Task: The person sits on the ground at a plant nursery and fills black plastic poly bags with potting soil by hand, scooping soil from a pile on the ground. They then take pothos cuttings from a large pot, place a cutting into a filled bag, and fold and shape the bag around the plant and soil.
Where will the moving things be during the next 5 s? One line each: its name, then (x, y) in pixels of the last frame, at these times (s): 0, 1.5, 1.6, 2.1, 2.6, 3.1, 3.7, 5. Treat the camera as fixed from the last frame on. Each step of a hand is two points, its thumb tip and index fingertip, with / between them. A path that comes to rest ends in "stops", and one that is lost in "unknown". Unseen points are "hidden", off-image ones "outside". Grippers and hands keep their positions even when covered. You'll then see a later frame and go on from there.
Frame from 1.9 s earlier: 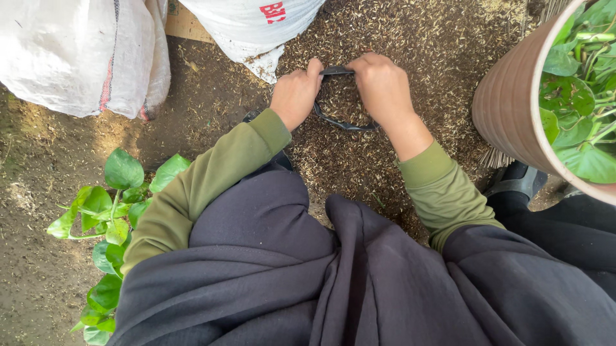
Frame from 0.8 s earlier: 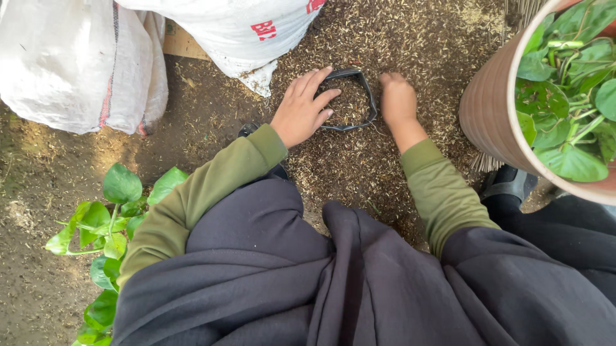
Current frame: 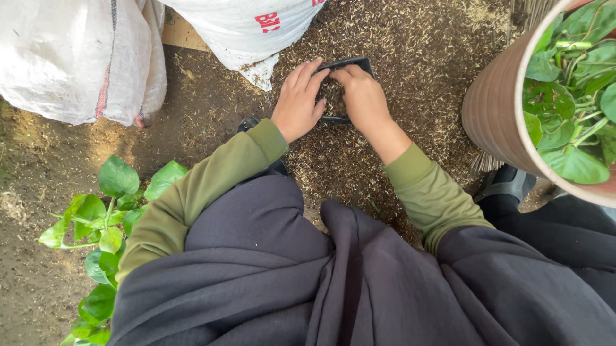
left hand: (322, 103)/(325, 69) (322, 98)/(333, 80) (324, 98)/(333, 81) (321, 99)/(328, 78) (326, 104)/(335, 82) (324, 105)/(333, 83) (323, 107)/(332, 84) (338, 138)/(341, 86)
right hand: (348, 97)/(334, 75) (378, 67)/(378, 51) (365, 70)/(364, 52) (353, 96)/(344, 80) (356, 76)/(355, 67) (371, 111)/(376, 84) (349, 92)/(347, 73) (387, 89)/(380, 67)

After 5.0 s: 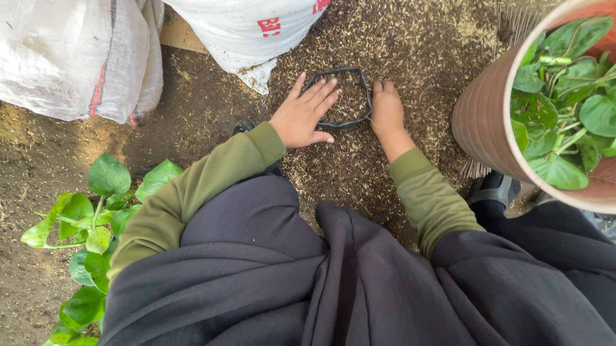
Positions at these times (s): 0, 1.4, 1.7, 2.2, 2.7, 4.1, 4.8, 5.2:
bunch of green pothos cuttings: hidden hidden hidden hidden (579, 111) (592, 59) (558, 63) (553, 63)
left hand: (332, 142)/(336, 91) (327, 130)/(322, 123) (330, 134)/(336, 105) (305, 128)/(321, 95) (432, 120)/(464, 94) (550, 81)/(547, 66) (535, 78)/(533, 59) (540, 80)/(539, 65)
right hand: (380, 96)/(374, 73) (334, 102)/(327, 88) (342, 82)/(340, 76) (425, 68)/(434, 48) (578, 107)/(589, 85) (594, 99)/outside (603, 104)/(605, 82) outside

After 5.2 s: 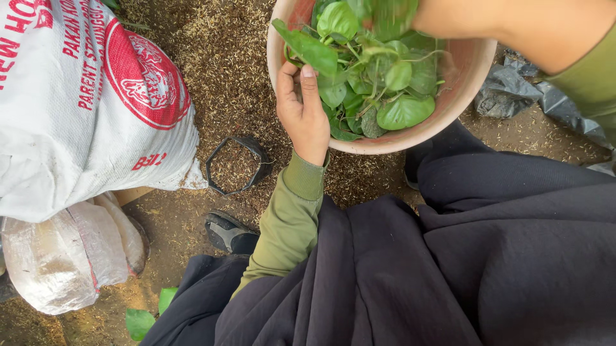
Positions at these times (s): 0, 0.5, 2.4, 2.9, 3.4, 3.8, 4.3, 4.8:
bunch of green pothos cuttings: (308, 50) (324, 57) (303, 67) (302, 69) (299, 67) (303, 65) (310, 63) (316, 57)
left hand: (308, 70)/(306, 56) (336, 79)/(328, 60) (332, 84)/(327, 60) (329, 88)/(327, 65) (329, 88)/(327, 67) (332, 86)/(326, 63) (341, 84)/(334, 60) (348, 85)/(342, 65)
right hand: (374, 31)/(369, 17) (363, 49)/(354, 35) unknown

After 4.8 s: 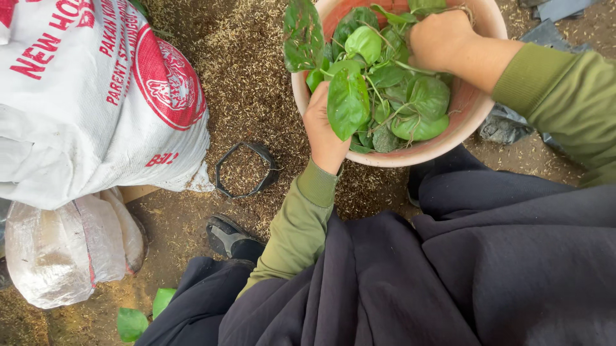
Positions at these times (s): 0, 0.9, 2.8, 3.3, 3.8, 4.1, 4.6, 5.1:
bunch of green pothos cuttings: (331, 73) (327, 75) (324, 81) (325, 79) (318, 81) (327, 78) (342, 71) (344, 74)
left hand: (359, 101)/(355, 82) (352, 102)/(349, 84) (345, 101)/(344, 91) (346, 99)/(344, 91) (348, 103)/(344, 89) (351, 99)/(347, 91) (363, 102)/(356, 97) (361, 105)/(357, 90)
right hand: (410, 62)/(426, 49) (389, 52)/(386, 45) unknown

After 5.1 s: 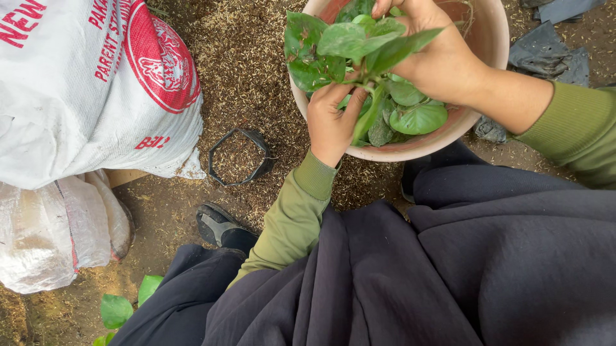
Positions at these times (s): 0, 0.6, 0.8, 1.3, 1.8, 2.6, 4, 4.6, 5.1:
bunch of green pothos cuttings: (348, 58) (343, 63) (349, 60) (348, 53) (347, 65) (385, 32) (382, 63) outside (268, 100)
left hand: (364, 92)/(360, 77) (364, 92)/(358, 78) (366, 95)/(359, 79) (357, 90)/(353, 84) (363, 90)/(359, 82) (371, 86)/(359, 56) (355, 90)/(352, 80) (316, 59)/(306, 40) (178, 173)/(173, 157)
right hand: (374, 61)/(378, 17) (374, 78)/(360, 56) (374, 74)/(371, 56) (376, 66)/(377, 49) (378, 72)/(367, 57) (379, 61)/(379, 46) (384, 87)/(377, 72) (374, 45)/(371, 15) (264, 135)/(265, 121)

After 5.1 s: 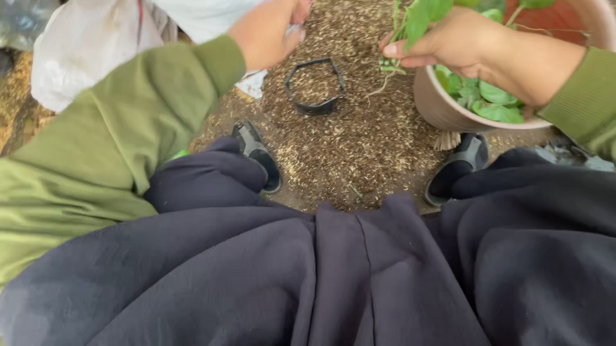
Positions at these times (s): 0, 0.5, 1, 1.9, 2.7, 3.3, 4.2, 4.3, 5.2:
black plastic poly bag: (315, 86) (315, 86) (318, 94) (323, 83) (317, 91) (315, 89) (325, 93) (323, 93) (319, 94)
bunch of green pothos cuttings: (412, 21) (323, 60) (309, 79) (314, 78) (324, 73) (327, 71) (327, 71) (324, 73) (308, 78)
left hand: (292, 51)/(293, 37) (287, 113)/(297, 93) (302, 112)/(299, 104) (302, 110)/(301, 88) (309, 111)/(302, 75) (307, 95)/(306, 85) (325, 98)/(317, 76) (324, 99)/(314, 74) (314, 98)/(311, 81)
right hand: (391, 48)/(390, 43) (313, 81)/(310, 69) (312, 90)/(310, 85) (311, 86)/(315, 76) (324, 79)/(322, 75) (325, 85)/(325, 81) (323, 89)/(325, 83) (319, 87)/(320, 82) (329, 81)/(326, 80)

